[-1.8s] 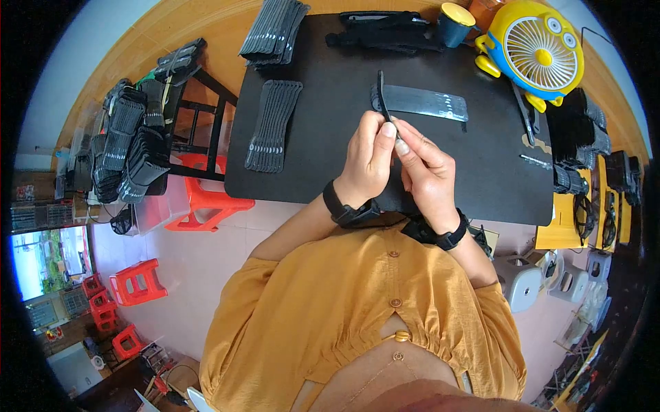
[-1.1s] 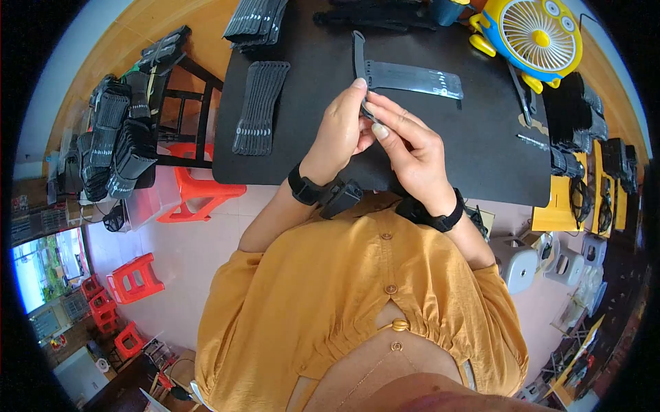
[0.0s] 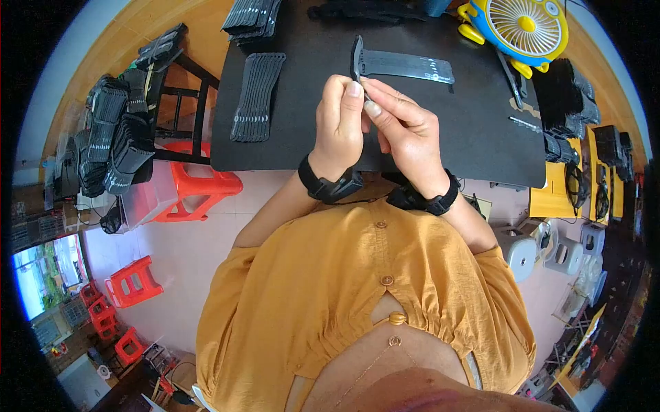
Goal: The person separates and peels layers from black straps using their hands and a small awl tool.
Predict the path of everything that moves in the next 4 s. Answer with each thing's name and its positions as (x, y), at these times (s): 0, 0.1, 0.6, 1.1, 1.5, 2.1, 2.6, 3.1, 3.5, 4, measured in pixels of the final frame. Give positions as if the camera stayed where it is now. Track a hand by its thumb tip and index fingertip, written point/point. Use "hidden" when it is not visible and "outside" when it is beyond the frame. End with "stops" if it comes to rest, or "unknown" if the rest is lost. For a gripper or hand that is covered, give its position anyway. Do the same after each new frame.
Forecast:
black strap with white logo: (356, 64) (357, 64) (353, 68) (342, 63) (358, 65) (331, 58) (327, 64) (325, 54) (320, 62) (323, 57)
small awl with yellow handle: hidden hidden hidden hidden (396, 90) (382, 98) (375, 86) (378, 90) (384, 96) (391, 101)
left hand: (354, 86)/(364, 96) (351, 86)/(364, 94) (343, 85)/(352, 90) (343, 82)/(349, 87) (349, 88)/(352, 94) (343, 89)/(347, 93) (341, 83)/(342, 90) (340, 88)/(346, 91) (344, 92)/(351, 92) (353, 90)/(355, 105)
right hand: (371, 108)/(365, 86) (370, 108)/(365, 87) (364, 106)/(358, 87) (359, 94)/(352, 83) (365, 78)/(366, 73) (351, 84)/(354, 81) (351, 74)/(353, 75) (346, 77)/(350, 75) (350, 82)/(353, 77) (360, 84)/(361, 84)

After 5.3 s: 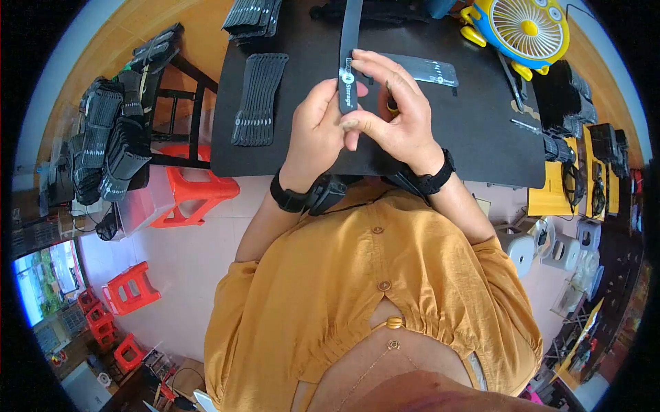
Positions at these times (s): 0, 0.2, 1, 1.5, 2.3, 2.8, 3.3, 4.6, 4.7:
black strap with white logo: (350, 46) (362, 39) (332, 92) (333, 73) stops
black strap with white logo: hidden hidden (519, 40) (426, 71) (371, 47) (341, 26) (332, 39) (338, 35) (338, 34)
small awl with yellow handle: (392, 104) (390, 116) (450, 117) (484, 120) (416, 122) (416, 133) (415, 143) (410, 129) (410, 130)
left hand: (346, 91)/(362, 96) (352, 99)/(367, 104) (311, 133)/(325, 135) (345, 108)/(352, 111) (370, 67)/(388, 83) (368, 78)/(384, 83) (372, 85)/(385, 87) (375, 90)/(387, 92) (375, 89)/(386, 91)
right hand: (346, 114)/(358, 72) (350, 118)/(349, 75) (555, 47)/(548, 54) (446, 100)/(447, 85) (384, 112)/(381, 115) (397, 99)/(389, 107) (400, 103)/(387, 119) (401, 109)/(391, 123) (401, 109)/(391, 124)

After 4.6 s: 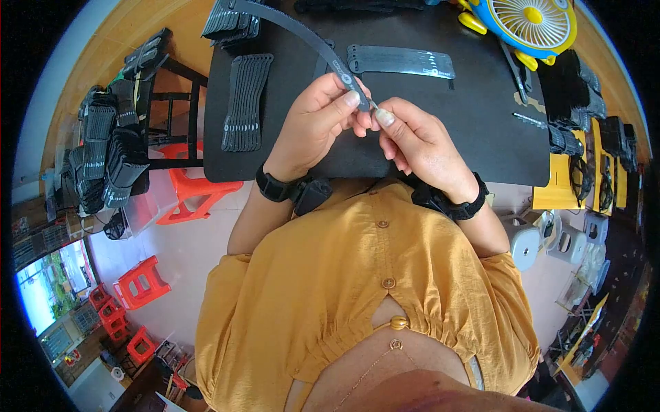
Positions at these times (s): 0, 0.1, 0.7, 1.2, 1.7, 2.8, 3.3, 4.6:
black strap with white logo: (309, 38) (309, 37) (320, 34) (342, 39) (345, 38) (365, 74) (449, 63) (410, 56)
small awl with yellow handle: (393, 134) (393, 135) (389, 130) (381, 121) (378, 116) (400, 168) hidden hidden
left hand: (354, 94)/(367, 95) (353, 93)/(366, 94) (356, 98)/(367, 97) (355, 101)/(363, 104) (354, 100)/(364, 101) (374, 159)/(379, 148) (378, 152)/(377, 149) (416, 101)/(401, 58)
right hand: (383, 113)/(373, 128) (382, 114)/(373, 129) (382, 119)/(379, 132) (386, 119)/(388, 121) (389, 124)/(386, 122) (392, 167)/(382, 179) (391, 162)/(385, 175) (462, 58)/(465, 74)

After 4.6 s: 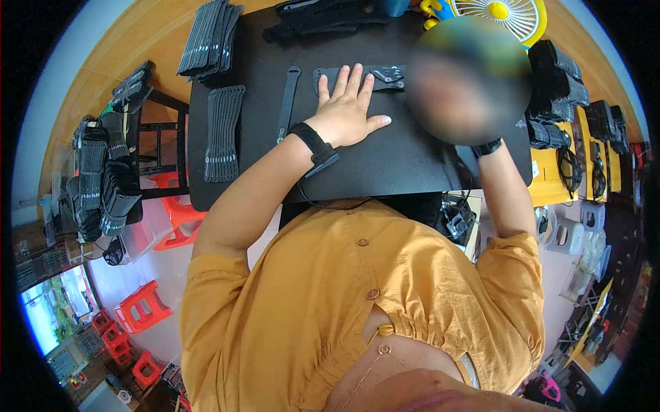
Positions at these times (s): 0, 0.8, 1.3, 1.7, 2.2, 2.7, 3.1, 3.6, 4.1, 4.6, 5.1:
black strap with white logo: hidden hidden (373, 97) (345, 74) (358, 48) (292, 43) (298, 42) (328, 45) (315, 51) (313, 51) (329, 57)
small awl with yellow handle: hidden hidden hidden hidden (384, 90) (348, 137) (361, 159) (343, 130) (369, 147) (344, 122) (371, 153)
left hand: (385, 118)/(367, 76) (385, 117)/(368, 76) (337, 85)/(380, 123) (336, 104)/(353, 110) (340, 123)/(352, 122) (306, 97)/(326, 92) (308, 102)/(328, 96) (319, 110)/(334, 110) (319, 108)/(338, 105) (322, 107)/(337, 105) (322, 114)/(343, 110)
right hand: (424, 69)/(428, 85) (491, 37)/(483, 52) (400, 93)/(389, 77) (378, 82)/(365, 74) (348, 76)/(358, 89) (336, 116)/(328, 130) (337, 120)/(328, 136) (338, 134)/(337, 134) (342, 122)/(339, 137) (344, 125)/(345, 127) (351, 123)/(346, 146)

